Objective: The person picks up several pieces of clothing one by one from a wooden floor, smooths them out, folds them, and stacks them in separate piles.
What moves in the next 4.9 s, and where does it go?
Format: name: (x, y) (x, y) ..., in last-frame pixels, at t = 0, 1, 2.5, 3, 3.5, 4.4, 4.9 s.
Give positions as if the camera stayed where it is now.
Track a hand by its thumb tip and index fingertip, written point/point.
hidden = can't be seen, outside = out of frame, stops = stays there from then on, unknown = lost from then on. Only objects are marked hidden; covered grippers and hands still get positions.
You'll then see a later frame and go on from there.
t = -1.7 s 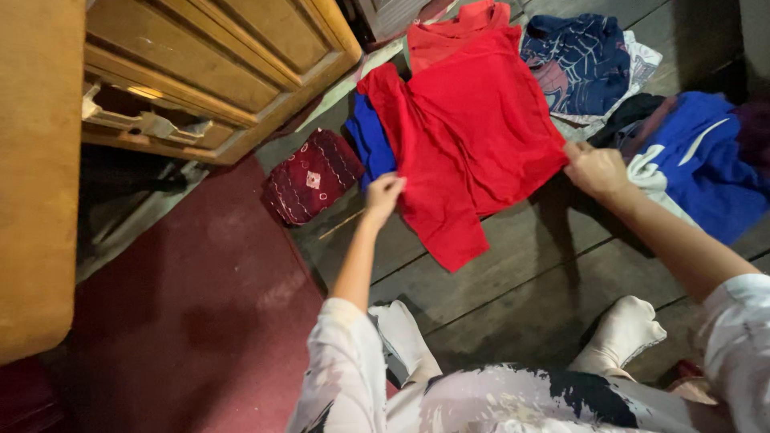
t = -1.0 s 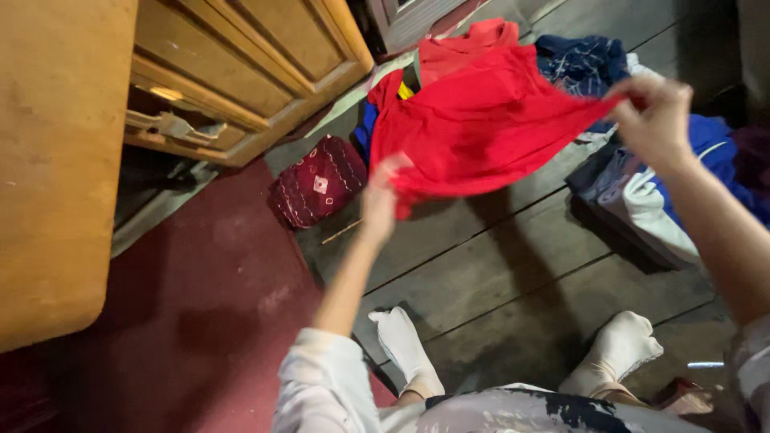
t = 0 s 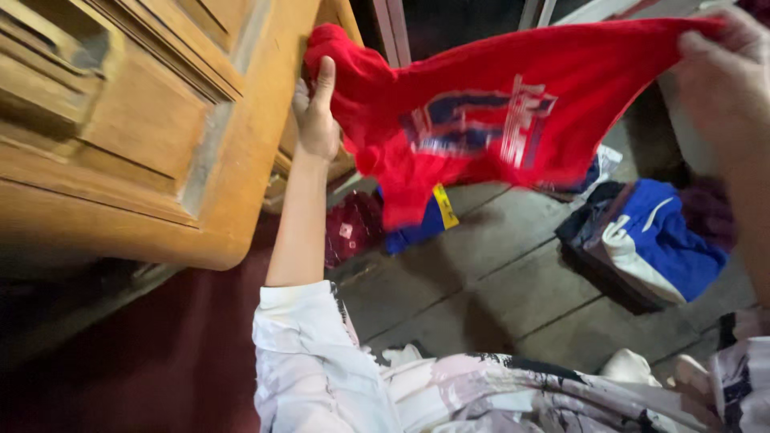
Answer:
red printed T-shirt: (481, 114) (478, 209) (476, 226) (480, 233) (473, 227) (475, 231) (469, 228)
left hand: (325, 66)/(316, 43) (418, 225)/(402, 218) (388, 248)/(384, 250) (388, 270)/(387, 267) (400, 270)/(396, 267) (387, 269)/(391, 259) (406, 248)/(408, 243)
right hand: (682, 51)/(684, 42) (542, 231)/(546, 225) (438, 236)/(442, 231) (444, 247)/(448, 235) (433, 242)/(435, 229) (441, 259)/(451, 258) (436, 240)/(432, 237)

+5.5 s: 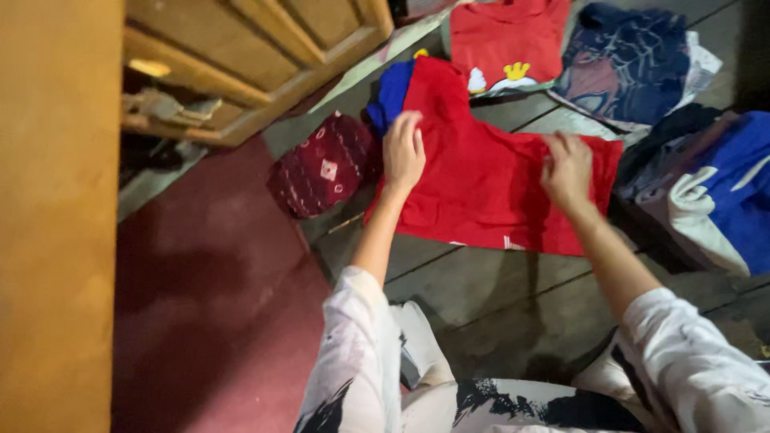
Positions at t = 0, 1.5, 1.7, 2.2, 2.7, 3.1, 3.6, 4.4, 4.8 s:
red printed T-shirt: (487, 180) (474, 190) (464, 187) (523, 189) (479, 197) (535, 101) (498, 39) (508, 22) (519, 29)
left hand: (417, 130)/(418, 116) (473, 184)/(481, 186) (470, 192)/(459, 180) (465, 192)/(463, 183) (463, 200)/(445, 184) (437, 111)/(496, 108) (450, 73)/(429, 66) (495, 67)/(482, 31) (502, 69)/(492, 36)
right hand: (549, 160)/(545, 137) (527, 196)/(539, 194) (508, 190)/(525, 179) (574, 188)/(584, 177) (493, 213)/(513, 190) (555, 152)/(546, 116) (513, 95)/(521, 53) (495, 64)/(516, 24) (514, 86)/(525, 46)

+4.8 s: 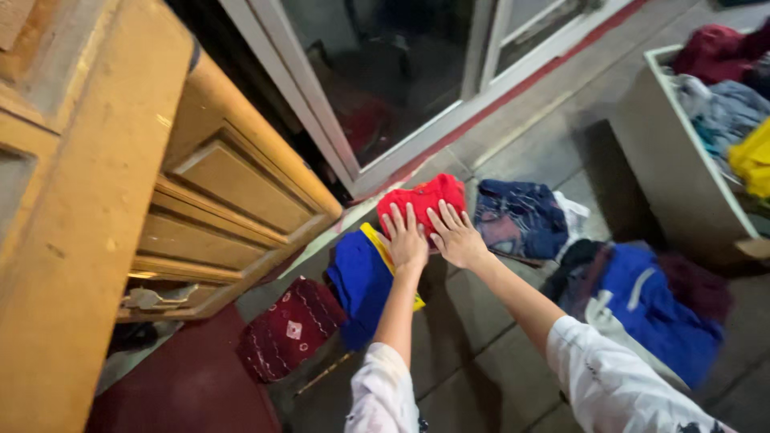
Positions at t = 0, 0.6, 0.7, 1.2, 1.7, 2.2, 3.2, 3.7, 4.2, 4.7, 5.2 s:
red printed T-shirt: (422, 202) (432, 217) stops
dark teal T-shirt: hidden outside outside outside outside (650, 408) (516, 390) (509, 324) (450, 321) (448, 299) (458, 319)
left hand: (421, 226)/(408, 205) (625, 247)/(623, 198) (658, 257)/(659, 207) (726, 231)/(729, 190) outside (597, 266)/(593, 258) (370, 318)/(373, 289) (302, 276)/(293, 272) (377, 390)/(384, 380) (370, 329)/(371, 335) (368, 335)/(357, 322)
right hand: (433, 237)/(432, 209) (645, 271)/(664, 229) (696, 263)/(724, 224) outside outside (651, 309)/(638, 271) (617, 273)/(623, 235) (664, 275)/(665, 241) (575, 379)/(556, 366) (529, 300)/(539, 289) (536, 316)/(542, 300)

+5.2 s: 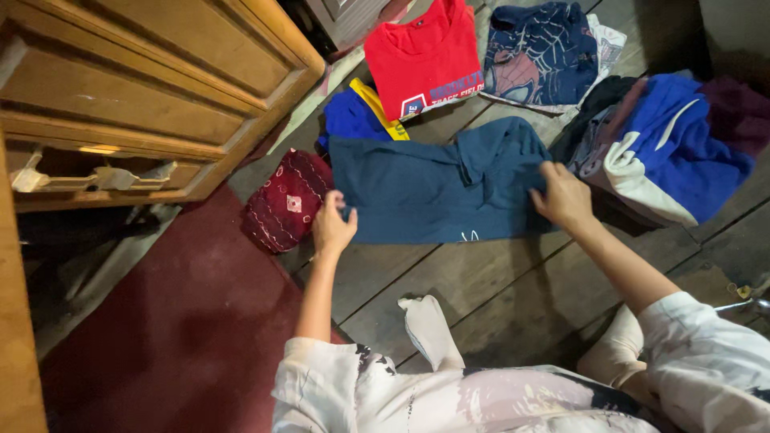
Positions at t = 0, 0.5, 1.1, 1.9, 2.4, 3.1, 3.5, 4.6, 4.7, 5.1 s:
dark teal T-shirt: (439, 189) (440, 197) (448, 206) (460, 200) (481, 200) (475, 225) (476, 216) (409, 49) (411, 48) (407, 61)
left hand: (353, 211)/(341, 198) (358, 160)/(364, 148) (361, 207)/(352, 195) (371, 207)/(356, 200) (426, 212)/(404, 198) (475, 240)/(469, 217) (461, 236)/(436, 218) (413, 89)/(396, 48) (415, 71)/(393, 36) (410, 76)/(388, 47)
right hand: (533, 191)/(542, 174) (485, 142)/(487, 133) (543, 203)/(535, 194) (405, 219)/(404, 198) (473, 205)/(484, 181) (510, 193)/(488, 196) (493, 192)/(498, 169) (446, 79)/(438, 52) (427, 72)/(431, 37) (419, 72)/(424, 33)

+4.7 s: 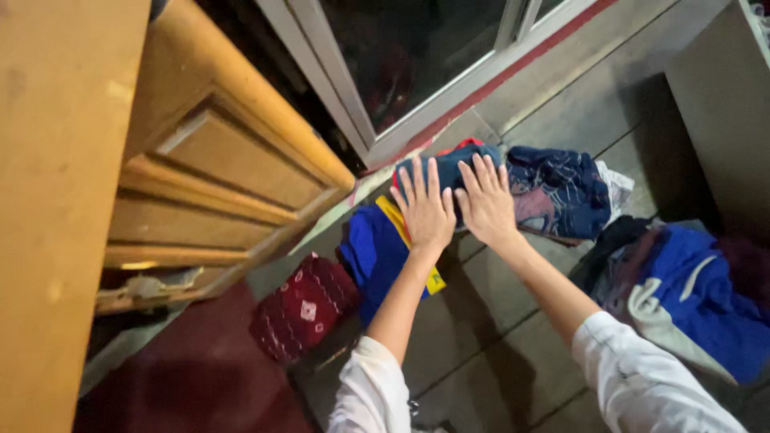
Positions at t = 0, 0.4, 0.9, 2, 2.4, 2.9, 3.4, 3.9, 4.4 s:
dark teal T-shirt: (448, 174) (439, 180) (432, 200) stops
red shorts: hidden hidden outside outside outside (642, 352) (608, 385) (616, 379) (638, 397)
left hand: (448, 192)/(429, 161) (439, 191)/(421, 164) (492, 195)/(485, 163) outside (732, 218)/(762, 174) (557, 284)/(598, 246) (564, 276)/(552, 241) (554, 296)/(593, 251) (529, 296)/(540, 264)
right hand: (459, 193)/(464, 164) (450, 190)/(456, 157) (517, 246)/(520, 207) outside outside (689, 296)/(692, 259) (652, 303)/(668, 299) (618, 335)/(640, 246) (638, 328)/(626, 308)

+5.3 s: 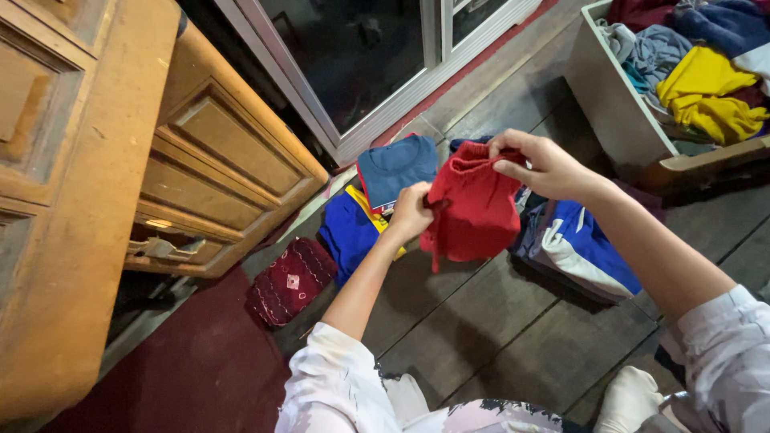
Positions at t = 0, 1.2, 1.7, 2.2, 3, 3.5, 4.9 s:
red shorts: (474, 207) (450, 253) (492, 160) (481, 160) (485, 153) stops
yellow garment: (710, 95) (710, 95) (710, 95) (710, 95) (736, 73) (695, 70) (443, 231)
left hand: (438, 200)/(445, 186) (441, 268)/(422, 262) (468, 168)/(449, 142) (478, 159)/(476, 133) (633, 126)/(630, 89) (696, 107)/(718, 84) (455, 222)/(456, 210)
right hand: (493, 166)/(493, 159) (468, 255)/(482, 250) (522, 170)/(542, 154) (480, 161)/(492, 134) (687, 111)/(708, 81) (714, 109)/(716, 100) (474, 230)/(461, 212)

